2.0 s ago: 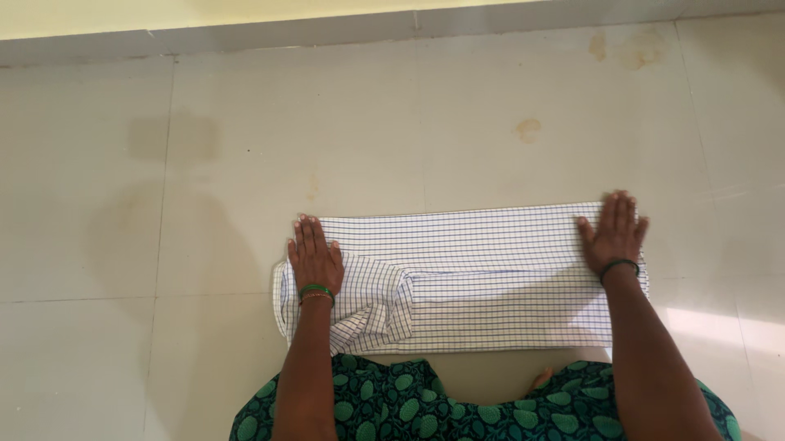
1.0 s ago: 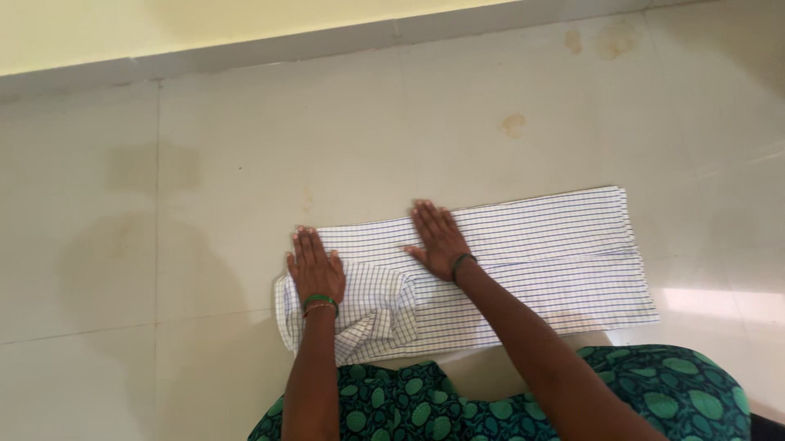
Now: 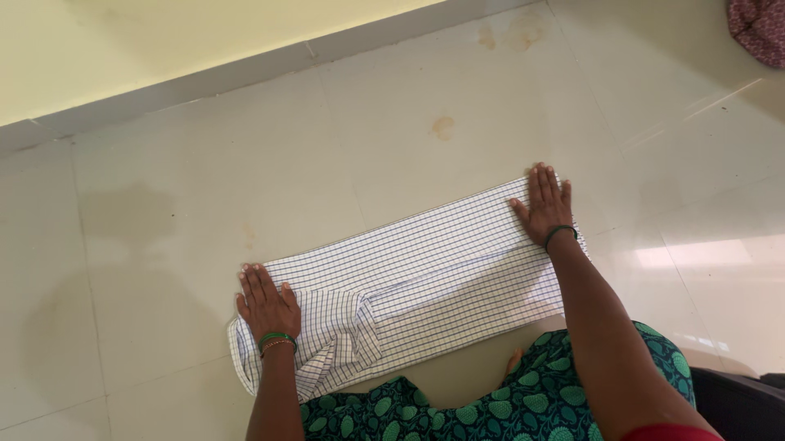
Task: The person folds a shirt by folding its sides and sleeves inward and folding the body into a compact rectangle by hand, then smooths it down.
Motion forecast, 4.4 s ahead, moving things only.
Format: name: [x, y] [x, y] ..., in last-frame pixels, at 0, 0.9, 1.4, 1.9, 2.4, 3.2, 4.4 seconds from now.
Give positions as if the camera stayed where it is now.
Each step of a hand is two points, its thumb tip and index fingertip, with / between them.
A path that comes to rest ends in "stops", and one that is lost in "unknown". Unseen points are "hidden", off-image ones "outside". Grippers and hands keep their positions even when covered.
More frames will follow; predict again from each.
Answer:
left hand: [284, 285]/[256, 265] [281, 282]/[250, 264] [378, 261]/[361, 233] [280, 261]/[251, 241] [280, 269]/[254, 247] [287, 278]/[254, 260] [286, 279]/[253, 259]
right hand: [511, 200]/[535, 169] [442, 233]/[464, 199] [440, 235]/[463, 199] [442, 236]/[463, 201] [442, 234]/[462, 200] [342, 261]/[354, 217] [475, 208]/[495, 174]

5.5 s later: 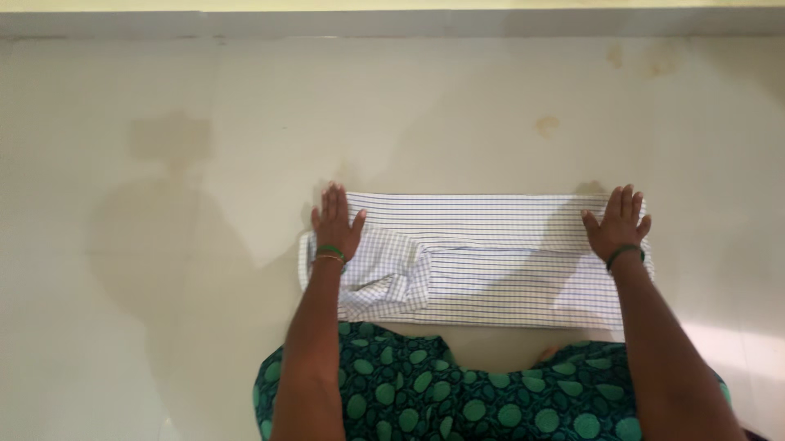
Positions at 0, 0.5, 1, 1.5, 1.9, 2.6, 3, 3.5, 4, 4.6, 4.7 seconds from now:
white checked shirt: [478, 258] [478, 258] [465, 259] [460, 262] [466, 258] stops
left hand: [364, 211]/[339, 185] [315, 260]/[303, 249] [324, 244]/[324, 232] [334, 229]/[324, 212] [335, 232]/[323, 210] [332, 230]/[319, 207] [329, 229]/[324, 210] [334, 233]/[327, 210] [337, 234]/[333, 213] [327, 227]/[320, 208] [327, 223]/[323, 203]
right hand: [579, 215]/[614, 191] [405, 296]/[400, 269] [379, 294]/[367, 284] [422, 196]/[418, 202] [436, 218]/[450, 207] [422, 270]/[449, 240] [426, 276]/[444, 249] [422, 281]/[440, 255] [425, 279]/[428, 267] [427, 288]/[430, 282] [427, 290]/[426, 284]

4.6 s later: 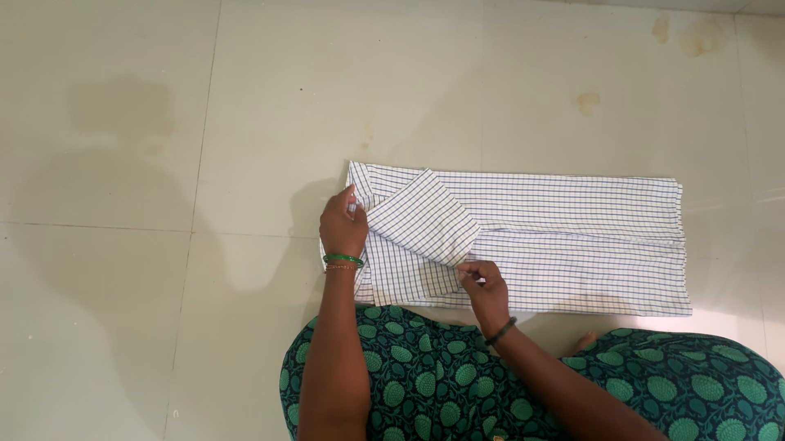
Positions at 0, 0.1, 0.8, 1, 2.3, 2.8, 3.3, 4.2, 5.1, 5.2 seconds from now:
white checked shirt: [505, 241] [505, 243] [503, 244] [503, 244] [483, 245] [482, 246] [481, 244] [477, 246] [465, 247] [467, 246]
left hand: [359, 208]/[352, 188] [361, 204]/[359, 183] [411, 228]/[403, 199] [413, 230]/[403, 199] [464, 266]/[447, 234] [488, 284]/[475, 251] [584, 231]/[562, 210] [582, 263]/[563, 232] stops
right hand: [462, 274]/[464, 269] [463, 277]/[462, 271] [427, 245]/[441, 213] [461, 256]/[481, 222] [643, 229]/[673, 241] [628, 234]/[647, 232] [634, 232]/[642, 237] [632, 231]/[643, 227] [613, 237]/[626, 248] [616, 236]/[628, 246]

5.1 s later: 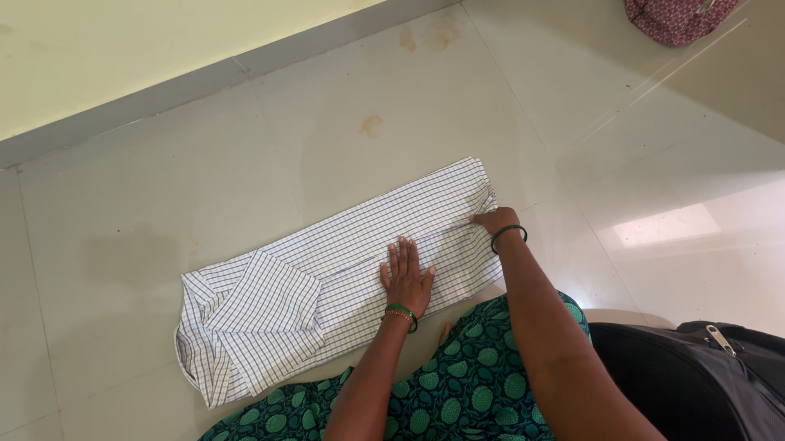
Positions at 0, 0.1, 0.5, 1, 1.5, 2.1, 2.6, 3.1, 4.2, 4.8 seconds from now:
white checked shirt: [343, 284] [344, 283] [339, 283] [318, 301] [307, 296] [311, 298] [302, 297] stops
left hand: [431, 267]/[409, 242] [432, 266]/[409, 240] [439, 252]/[418, 226] [377, 249]/[385, 236] [363, 279]/[353, 260] [372, 301]/[313, 281] [373, 329]/[374, 300] [400, 331]/[392, 301] [403, 350]/[389, 314] [241, 361]/[212, 347]
right hand: [468, 217]/[489, 219] [470, 216]/[490, 217] [470, 209]/[476, 202] [390, 251]/[391, 228] [391, 301]/[388, 288] [416, 259]/[411, 252] [399, 261]/[391, 247] [346, 272]/[336, 245] [377, 268]/[368, 239] [411, 284]/[409, 244]

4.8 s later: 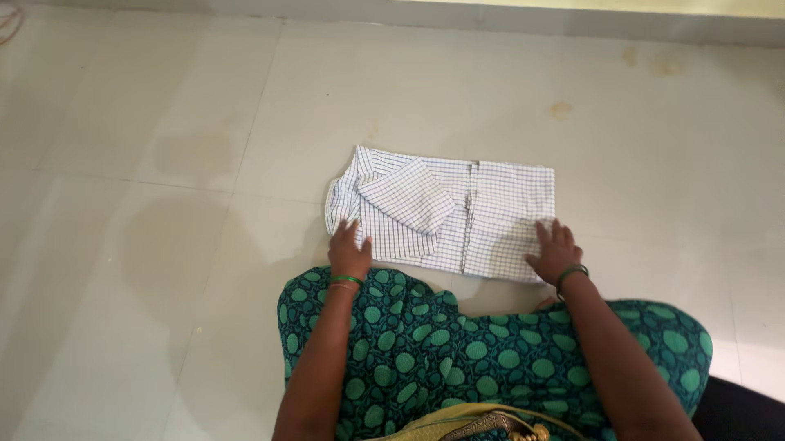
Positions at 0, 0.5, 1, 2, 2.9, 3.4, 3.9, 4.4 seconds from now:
left hand: [372, 240]/[358, 219] [360, 235]/[346, 224] [419, 275]/[412, 276] [448, 335]/[444, 326] [471, 274]/[473, 268] [486, 244]/[489, 232] [533, 218]/[534, 198] [537, 180]/[536, 161]
right hand: [527, 255]/[540, 221] [524, 279]/[536, 249] [493, 319]/[508, 312] [489, 321]/[498, 330] [495, 294]/[496, 292] [541, 250]/[528, 242] [526, 275]/[519, 252] [526, 269]/[523, 241]

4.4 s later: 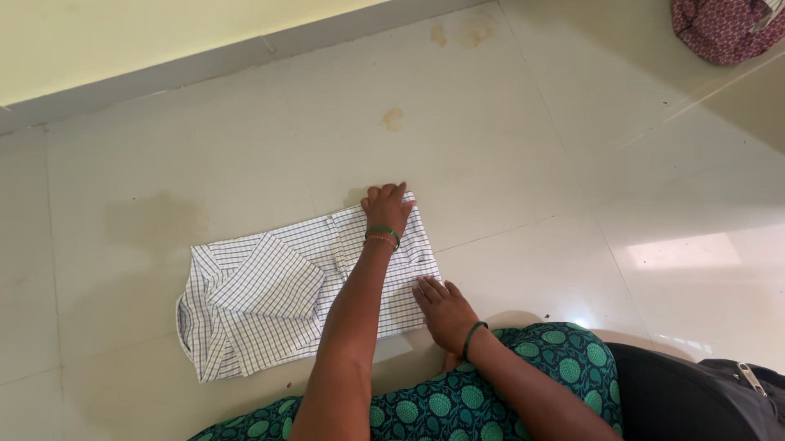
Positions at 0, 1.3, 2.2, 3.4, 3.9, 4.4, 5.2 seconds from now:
left hand: [412, 205]/[405, 185] [410, 272]/[411, 263] [402, 266]/[402, 258] [369, 239]/[347, 215] [381, 238]/[369, 213] [371, 243]/[347, 217] [366, 286]/[346, 258]
right hand: [428, 316]/[416, 286] [429, 266]/[424, 255] [427, 262]/[427, 256] [403, 274]/[407, 239] [385, 244]/[389, 213] [391, 246]/[408, 211] [399, 284]/[413, 248]

